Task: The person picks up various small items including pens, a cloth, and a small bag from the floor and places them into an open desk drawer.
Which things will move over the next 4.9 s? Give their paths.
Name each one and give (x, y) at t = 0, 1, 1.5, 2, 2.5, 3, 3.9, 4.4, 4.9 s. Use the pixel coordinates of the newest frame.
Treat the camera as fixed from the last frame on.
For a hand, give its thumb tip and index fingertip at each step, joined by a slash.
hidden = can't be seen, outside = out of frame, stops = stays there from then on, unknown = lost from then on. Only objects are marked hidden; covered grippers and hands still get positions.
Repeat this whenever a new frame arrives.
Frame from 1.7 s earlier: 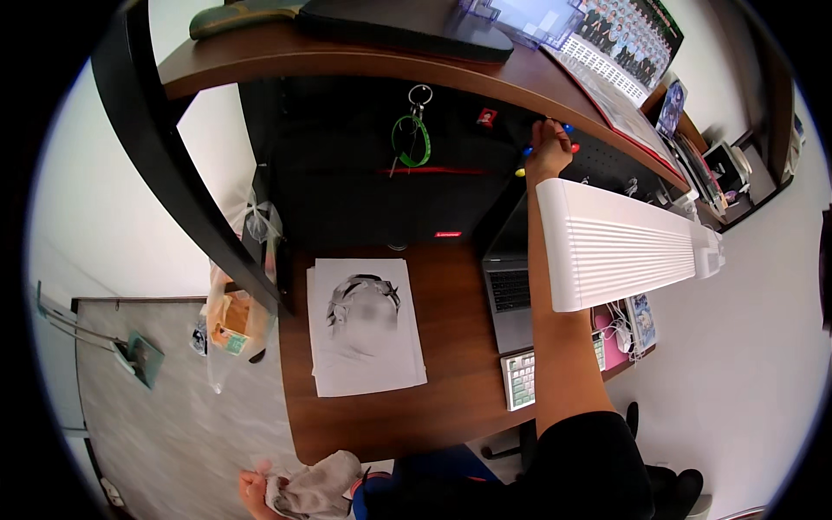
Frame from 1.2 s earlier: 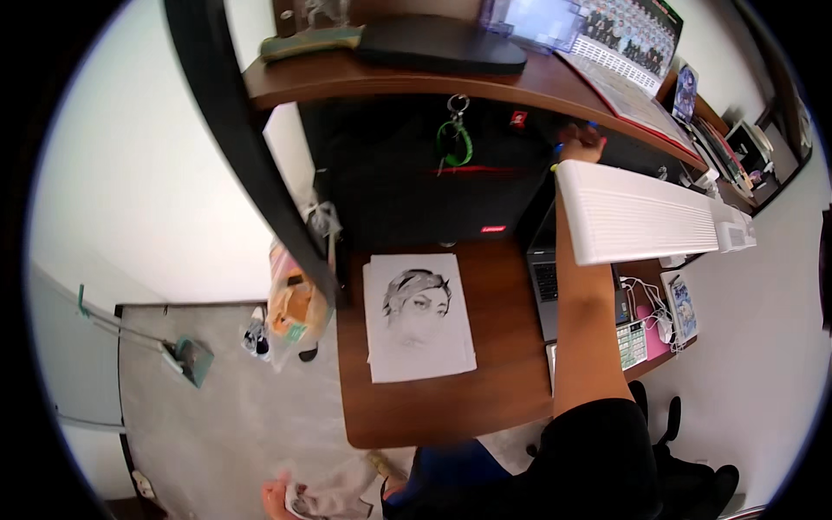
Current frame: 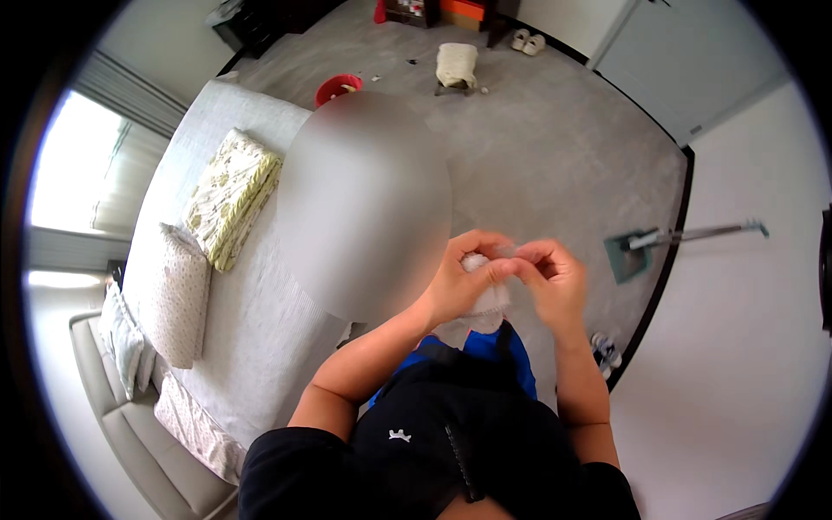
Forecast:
white cloth: (485, 289) (462, 24) (371, 30) (363, 37) (361, 71) (373, 72) (372, 71) (370, 68) (379, 82)
small clear plastic piece: (508, 251) (473, 15) (371, 19) (340, 68) hidden hidden hidden hidden hidden
small picture card with white back: (412, 61) (412, 61) (412, 61) (412, 61) (412, 61) (412, 61) (376, 60) (357, 61) (371, 73)
left hand: (514, 259)/(510, 248) (462, 10)/(462, 15) (339, 33)/(351, 34) (344, 52)/(347, 51) (345, 81)/(345, 82) (356, 74)/(355, 76) (357, 74)/(357, 76) (362, 72)/(363, 75) (354, 93)/(367, 96)
right hand: (514, 257)/(518, 247) (476, 12)/(473, 15) (376, 14)/(375, 18) (341, 64)/(341, 66) (339, 64)/(338, 68) (410, 62)/(411, 56) (398, 65)/(395, 63) (360, 60)/(356, 61) (373, 69)/(369, 72)

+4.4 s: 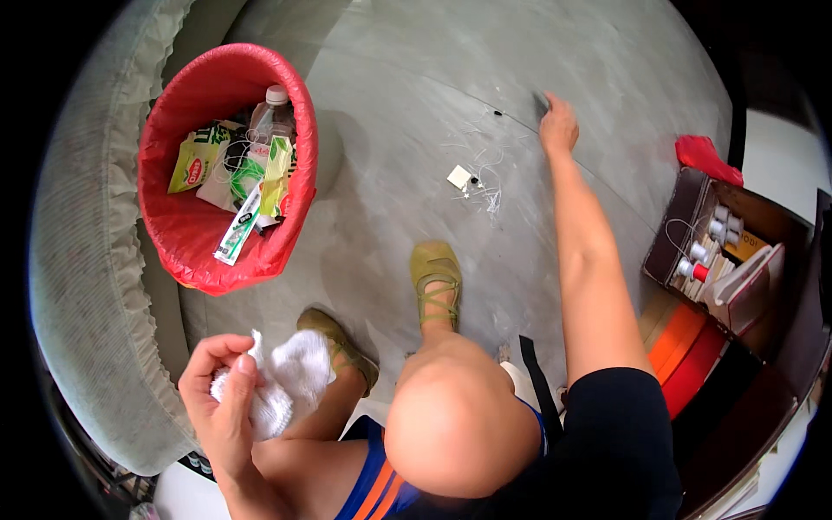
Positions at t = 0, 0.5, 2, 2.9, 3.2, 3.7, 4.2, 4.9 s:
white cloth: (281, 382) (283, 360) (306, 507) (285, 464) (266, 362) (285, 342) (344, 427) (377, 429)
trash bin with red liner: (234, 169) (234, 167) (204, 414) (196, 392) (205, 346) (254, 324) (218, 330) (218, 330)
small picture card with white back: (539, 103) (472, 166) (415, 149) (413, 192) (429, 175) (445, 212) stops
left hand: (245, 351)/(246, 342) (208, 276)/(250, 291) (245, 519)/(242, 501) (227, 435)/(227, 415) (206, 328)/(225, 328) (231, 300)/(249, 295) (337, 385)/(325, 361) (529, 420)/(528, 407)
right hand: (550, 106)/(546, 95) (499, 162)/(484, 152) (450, 133)/(431, 134) (462, 159)/(443, 163) (460, 137)/(439, 129) (431, 227)/(431, 208) (424, 268)/(427, 268) (589, 449)/(592, 444)

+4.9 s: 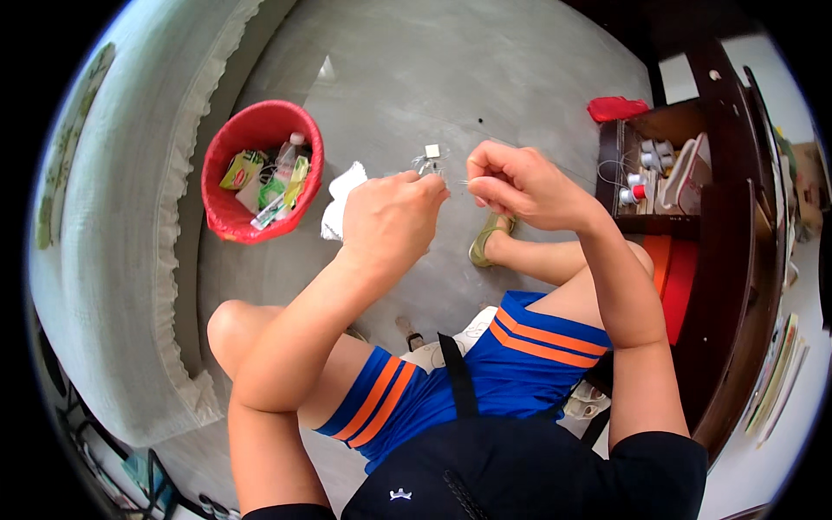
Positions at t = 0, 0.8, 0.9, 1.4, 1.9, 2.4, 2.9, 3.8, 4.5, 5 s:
white cloth: (343, 204) (441, 234) (450, 242) (421, 209) (391, 206) (378, 202) (286, 226) (406, 245) (357, 235) (356, 212)
thin clear string: (459, 183) (496, 164) (488, 162) (492, 152) (496, 134) (539, 126) (570, 122) hidden (602, 120) (788, 156)
left hand: (441, 196)/(434, 183) (482, 177)/(477, 180) (480, 168)/(481, 173) (441, 143)/(438, 154) (407, 132)/(405, 141) (400, 146)/(393, 150) (245, 158)/(263, 164) (421, 190)/(417, 184) (359, 174)/(355, 173) (386, 157)/(374, 160)
right hand: (476, 179)/(484, 184) (520, 142)/(512, 141) (519, 152)/(511, 137) (520, 171)/(515, 152) (584, 144)/(582, 138) (647, 114)/(645, 106) (565, 135)/(562, 127) (469, 190)/(465, 177) (628, 132)/(628, 130) (801, 161)/(798, 157)

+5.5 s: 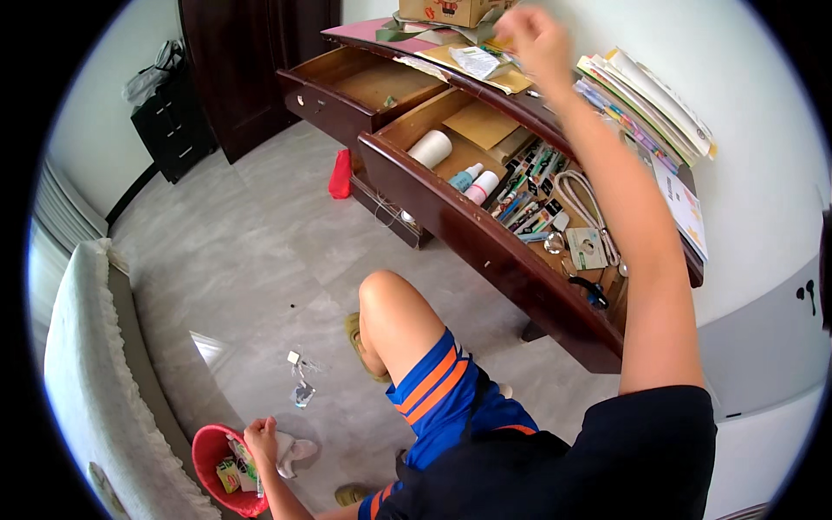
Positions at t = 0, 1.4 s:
left hand: (269, 416)/(268, 421) (290, 436)/(286, 434)
right hand: (503, 22)/(502, 25) (435, 132)/(446, 144)

